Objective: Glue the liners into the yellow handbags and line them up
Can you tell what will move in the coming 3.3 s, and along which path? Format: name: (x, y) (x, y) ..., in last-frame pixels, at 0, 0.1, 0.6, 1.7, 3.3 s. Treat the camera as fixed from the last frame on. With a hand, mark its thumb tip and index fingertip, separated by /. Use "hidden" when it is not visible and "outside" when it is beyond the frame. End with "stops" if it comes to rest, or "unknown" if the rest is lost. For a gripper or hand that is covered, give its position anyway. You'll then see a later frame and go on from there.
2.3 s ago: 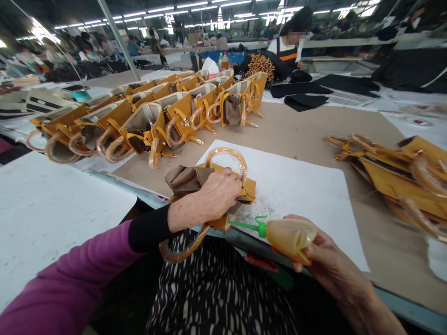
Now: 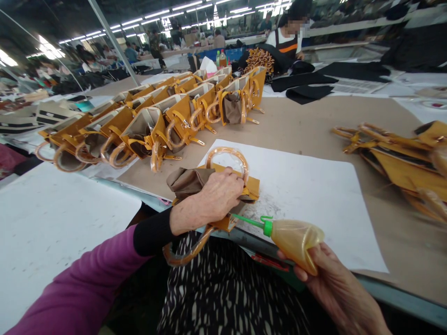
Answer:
glue bottle with green nozzle: (295, 241) (293, 242) (300, 245) (291, 229) hidden
right hand: (304, 242)/(292, 224) (304, 243)/(289, 228) (310, 247)/(290, 224) (299, 230)/(287, 216) unknown

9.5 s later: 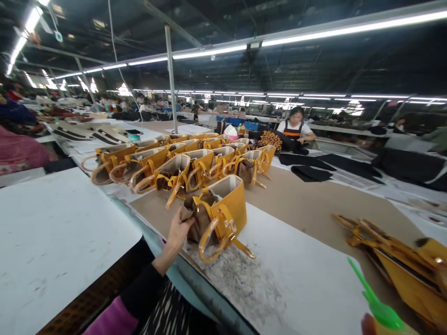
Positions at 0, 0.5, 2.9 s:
yellow handbag with brown liner: (218, 212) (238, 215) (285, 166)
left hand: (194, 216)/(191, 206) (220, 244)/(208, 228) (281, 172)/(276, 168)

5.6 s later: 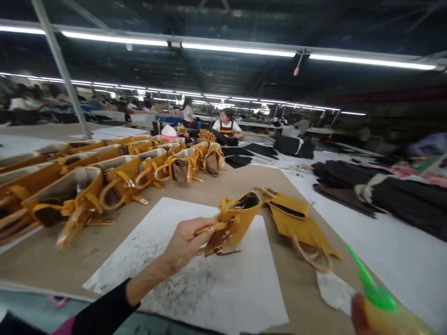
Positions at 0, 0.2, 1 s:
glue bottle with green nozzle: hidden (360, 287) (288, 220)
yellow handbag with dark liner: (236, 221) (235, 228) (241, 281)
left hand: (215, 227)/(221, 224) (198, 245)/(206, 240) (183, 254)/(190, 260)

